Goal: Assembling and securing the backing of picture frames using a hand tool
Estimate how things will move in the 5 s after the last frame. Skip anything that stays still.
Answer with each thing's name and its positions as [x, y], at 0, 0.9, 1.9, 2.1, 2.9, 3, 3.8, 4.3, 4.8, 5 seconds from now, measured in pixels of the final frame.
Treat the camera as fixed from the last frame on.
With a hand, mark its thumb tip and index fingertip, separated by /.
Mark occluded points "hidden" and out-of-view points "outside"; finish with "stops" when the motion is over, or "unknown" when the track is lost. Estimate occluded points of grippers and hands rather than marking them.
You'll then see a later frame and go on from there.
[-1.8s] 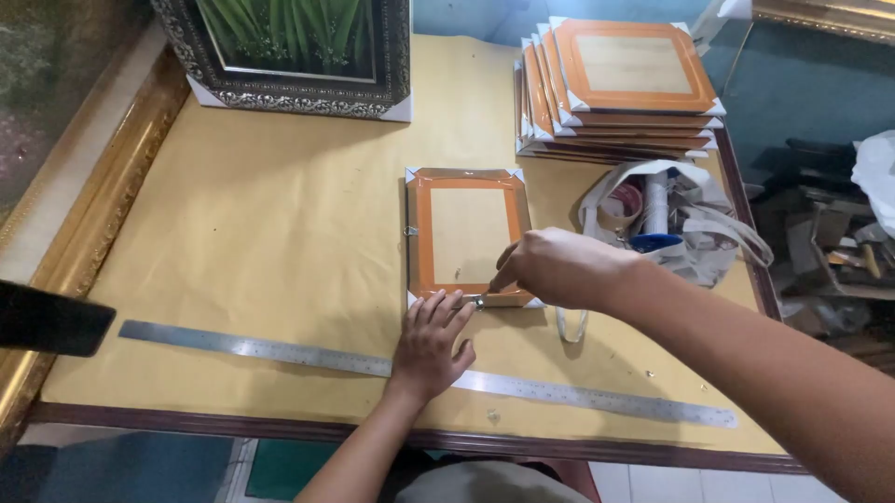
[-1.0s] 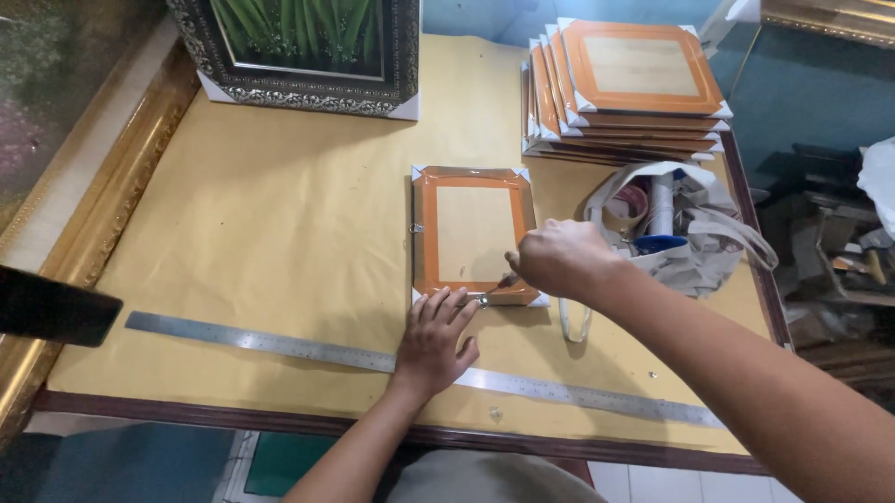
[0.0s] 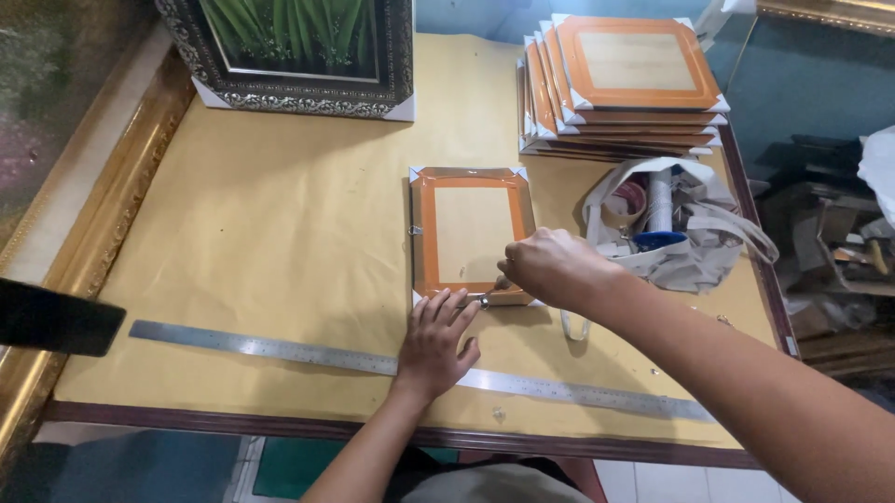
right hand: [516, 269]/[516, 276] [531, 281]/[524, 289] [524, 287]/[508, 290] [505, 278]/[524, 292] [516, 280]/[509, 257] [520, 279]/[505, 276] [502, 275]/[511, 277] [510, 270]/[516, 287] [512, 270]/[505, 280] [505, 269]/[529, 270]

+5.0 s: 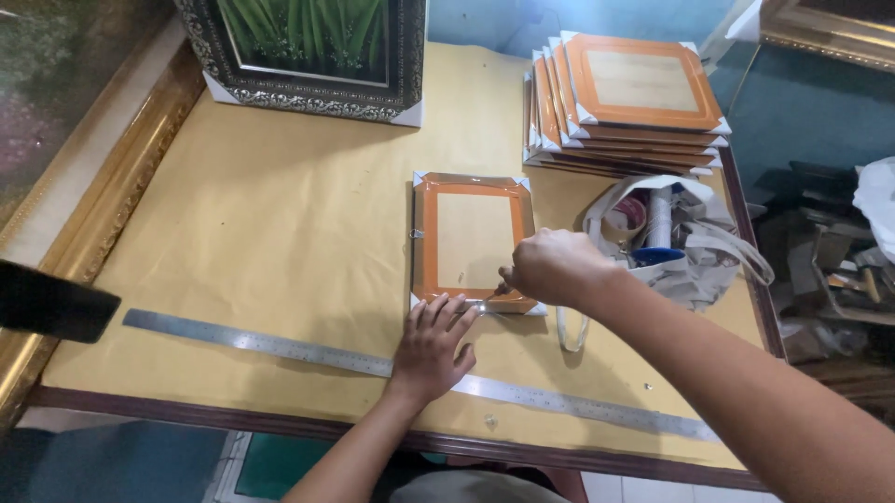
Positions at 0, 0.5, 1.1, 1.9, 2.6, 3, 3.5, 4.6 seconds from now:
right hand: [504, 277]/[527, 279] [507, 278]/[525, 286] [511, 269]/[521, 262] [514, 284]/[499, 299] [500, 289]/[512, 296] [516, 290]/[509, 297] [521, 290]/[504, 296] [506, 286]/[494, 289]

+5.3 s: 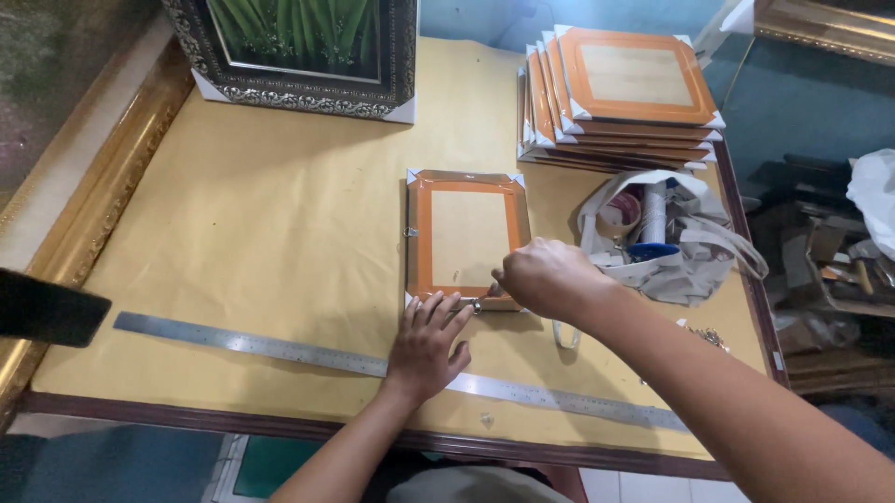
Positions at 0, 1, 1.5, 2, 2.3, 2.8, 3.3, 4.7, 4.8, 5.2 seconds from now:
right hand: [505, 278]/[517, 287] [513, 262]/[517, 273] [518, 274]/[513, 269] [502, 276]/[514, 292] [524, 290]/[497, 252] [495, 270]/[524, 280] [508, 259]/[535, 283] [521, 280]/[498, 281] [515, 265]/[523, 283] [531, 278]/[509, 275]

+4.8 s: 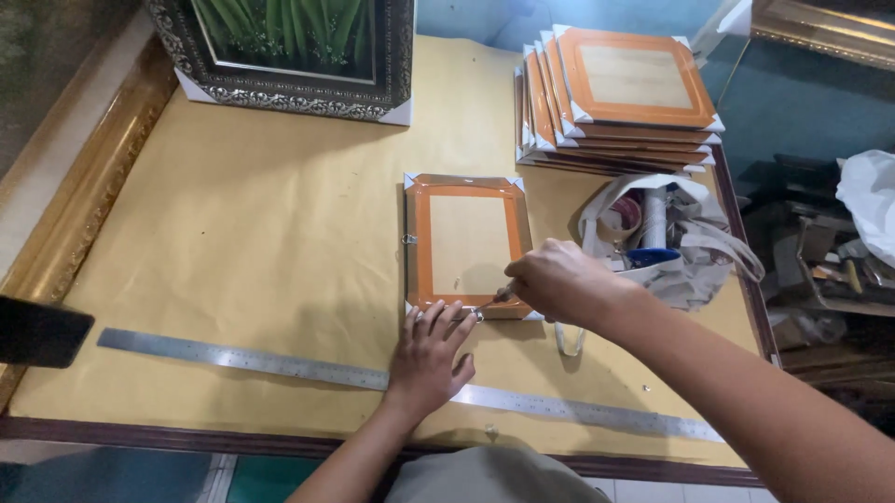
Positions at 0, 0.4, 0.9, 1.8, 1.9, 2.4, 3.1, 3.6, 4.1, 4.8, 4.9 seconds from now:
right hand: [520, 277]/[529, 295] [538, 290]/[514, 287] [544, 286]/[504, 260] [492, 275]/[524, 277] [528, 276]/[485, 264] [531, 293]/[488, 268] [532, 288]/[516, 301] [547, 297]/[495, 310] [527, 310]/[504, 258] [541, 297]/[499, 305] [521, 302]/[495, 308]

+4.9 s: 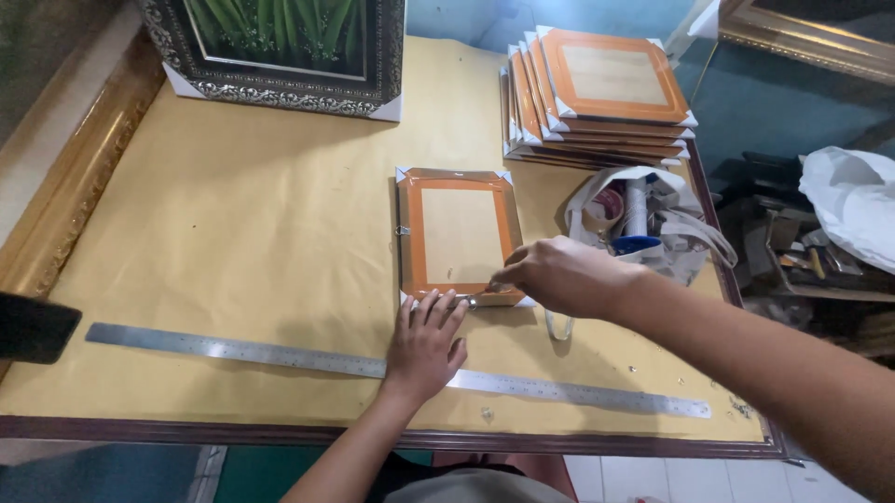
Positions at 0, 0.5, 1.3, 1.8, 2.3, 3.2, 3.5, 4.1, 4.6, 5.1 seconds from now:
right hand: [520, 284]/[494, 291] [519, 276]/[488, 287] [492, 293]/[519, 292] [510, 281]/[519, 287] [516, 268]/[525, 277] [502, 278]/[484, 286] [509, 262]/[510, 270] [492, 259]/[525, 274] [494, 268]/[511, 266] [501, 261]/[512, 274]

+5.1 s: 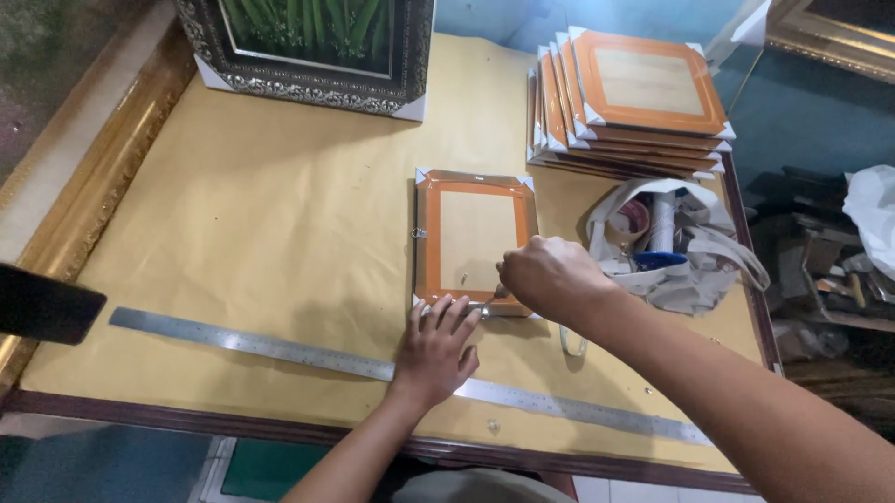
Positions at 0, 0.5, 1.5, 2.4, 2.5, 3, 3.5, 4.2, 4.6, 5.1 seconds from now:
screwdriver with clear and red handle: [502, 289] [509, 289] [506, 291] [519, 282] [514, 290] [523, 290] [520, 287] [512, 299] [524, 298] [524, 296]
right hand: [515, 274]/[526, 287] [511, 276]/[526, 297] [512, 277]/[512, 290] [543, 287]/[509, 261] [543, 293]/[510, 295] [549, 290]/[517, 290] [549, 290]/[500, 271] [526, 301]/[529, 308] [544, 299]/[513, 303] [554, 294]/[521, 300]

